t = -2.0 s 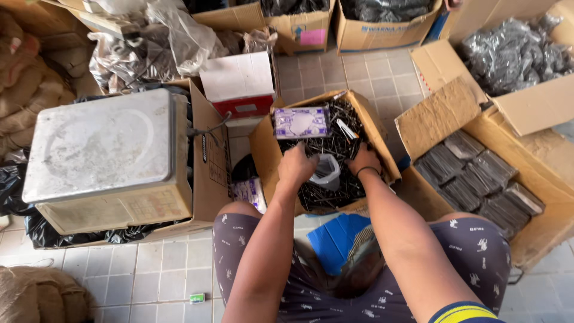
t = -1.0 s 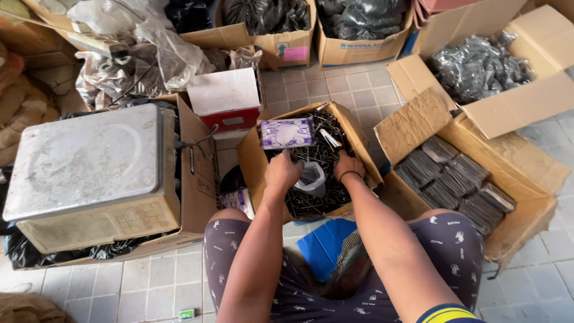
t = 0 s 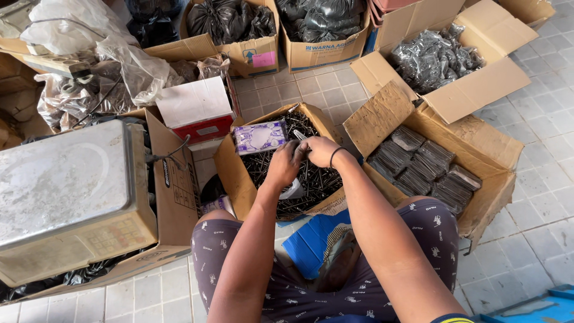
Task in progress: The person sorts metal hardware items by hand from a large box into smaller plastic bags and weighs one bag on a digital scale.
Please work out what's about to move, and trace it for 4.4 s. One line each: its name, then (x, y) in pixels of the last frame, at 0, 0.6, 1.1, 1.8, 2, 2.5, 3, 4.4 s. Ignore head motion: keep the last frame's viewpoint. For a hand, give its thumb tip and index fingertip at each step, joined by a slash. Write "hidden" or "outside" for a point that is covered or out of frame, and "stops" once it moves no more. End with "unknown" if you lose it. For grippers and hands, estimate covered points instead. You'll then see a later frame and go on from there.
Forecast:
handful of dark nails: (302, 150) (302, 151) (301, 154) (303, 151) (293, 143) (281, 152) (284, 155) (275, 154)
left hand: (305, 143)/(302, 143) (305, 158)/(305, 148) (310, 159)/(305, 161) (312, 157)/(314, 161) (300, 144)/(305, 149) (282, 140)/(283, 142) (286, 139)/(288, 139) (267, 137)/(267, 145)
right hand: (308, 152)/(300, 157) (305, 150)/(306, 150) (299, 140)/(298, 144) (294, 118)/(295, 117) (282, 116)/(278, 125) (274, 178)/(270, 130) (279, 182)/(267, 128) (276, 154)/(277, 159)

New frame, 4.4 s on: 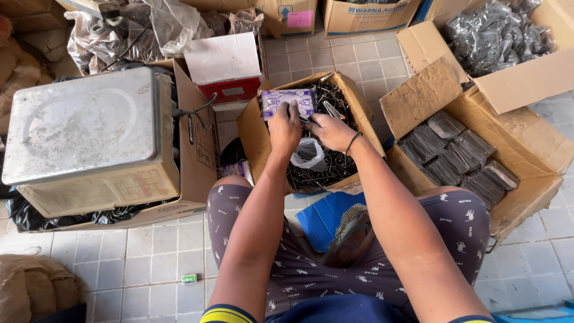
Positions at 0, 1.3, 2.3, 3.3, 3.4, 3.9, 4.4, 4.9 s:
small clear plastic bag: (309, 155) (309, 155) (306, 149) (327, 150) stops
left hand: (298, 101)/(296, 110) (287, 114)/(283, 120) (302, 140)/(300, 138) (326, 128)/(319, 120) (333, 125)/(327, 118) (337, 124)/(334, 120) stops
right hand: (305, 120)/(305, 126) (307, 119)/(308, 115) (311, 152)/(316, 149) (345, 138)/(347, 136) (344, 150)/(350, 140) (347, 159)/(342, 143) (344, 149)/(341, 144) (344, 151)/(338, 150)

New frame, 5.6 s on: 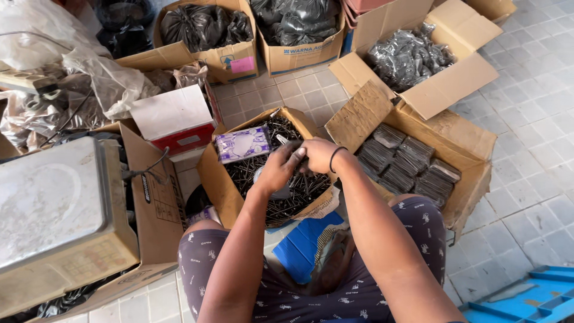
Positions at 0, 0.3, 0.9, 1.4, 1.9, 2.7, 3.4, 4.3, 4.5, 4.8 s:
handful of dark nails: (300, 157) (298, 158) (289, 152) (260, 154) (272, 144) (269, 158) (265, 156) (265, 152) stops
left hand: (304, 149)/(306, 142) (300, 151)/(305, 153) (283, 140)/(295, 151) (240, 136)/(253, 143) (264, 140)/(275, 147) (266, 136)/(274, 154) (253, 136)/(258, 149) (258, 138)/(265, 147) (253, 136)/(261, 140) (245, 133)/(248, 137)
right hand: (304, 166)/(302, 164) (295, 165)/(290, 161) (281, 156)/(283, 142) (255, 167)/(259, 135) (272, 140)/(269, 139) (266, 132)/(264, 129) (252, 164)/(253, 125) (259, 180)/(254, 134) (261, 152)/(265, 147) (260, 150)/(264, 153)

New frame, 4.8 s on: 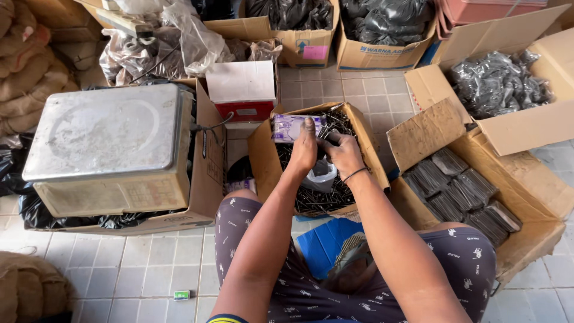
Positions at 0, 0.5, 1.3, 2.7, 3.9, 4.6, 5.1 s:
left hand: (308, 118)/(306, 123) (310, 121)/(309, 131) (315, 159)/(308, 157) (329, 151)/(319, 147) (326, 151)/(316, 146) (323, 146)/(314, 142) (328, 117)/(317, 115)
right hand: (315, 139)/(318, 143) (318, 141)/(320, 139) (326, 164)/(327, 166) (355, 182)/(353, 174) (355, 179)/(353, 181) (361, 172)/(360, 175) (381, 121)/(378, 128)

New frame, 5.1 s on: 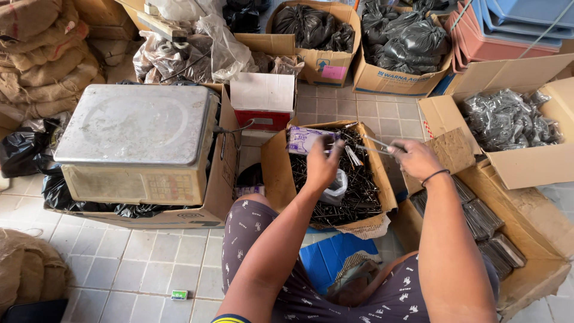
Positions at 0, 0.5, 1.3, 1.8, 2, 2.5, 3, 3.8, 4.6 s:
small clear plastic bag: (335, 188) (335, 188) (335, 188) (335, 188) (335, 188) (335, 188) (335, 188) (335, 188) (323, 186)
handful of dark nails: (382, 145) (319, 154) (321, 158) (338, 159) (339, 163) (319, 151) (343, 152) (342, 155) hidden
left hand: (343, 140)/(332, 137) (300, 132)/(313, 136) (296, 124)/(305, 139) (323, 136)/(344, 150) (318, 130)/(333, 142) (305, 128)/(317, 127) (331, 143)/(332, 152) (328, 152)/(319, 150) (324, 176)/(318, 172)
right hand: (393, 149)/(390, 155) (323, 156)/(318, 160) (334, 153)/(337, 154) (355, 145)/(341, 156) (354, 144)/(341, 155) (319, 158)/(318, 162) (345, 150)/(344, 147) (342, 151)/(345, 147) (330, 187)/(330, 186)

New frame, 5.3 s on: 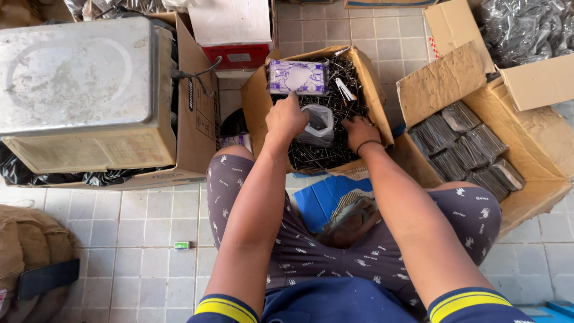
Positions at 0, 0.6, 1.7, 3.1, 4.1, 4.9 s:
handful of dark nails: hidden hidden (365, 103) (327, 105) hidden hidden
left hand: (308, 111)/(294, 102) (309, 106)/(296, 103) (309, 97)/(299, 95) (317, 111)/(293, 108) (303, 109)/(301, 106) (304, 105)/(296, 105)
right hand: (349, 136)/(343, 124) (347, 132)/(342, 128) (364, 100)/(363, 97) (328, 97)/(331, 94) (339, 103)/(338, 101) (362, 124)/(358, 127)

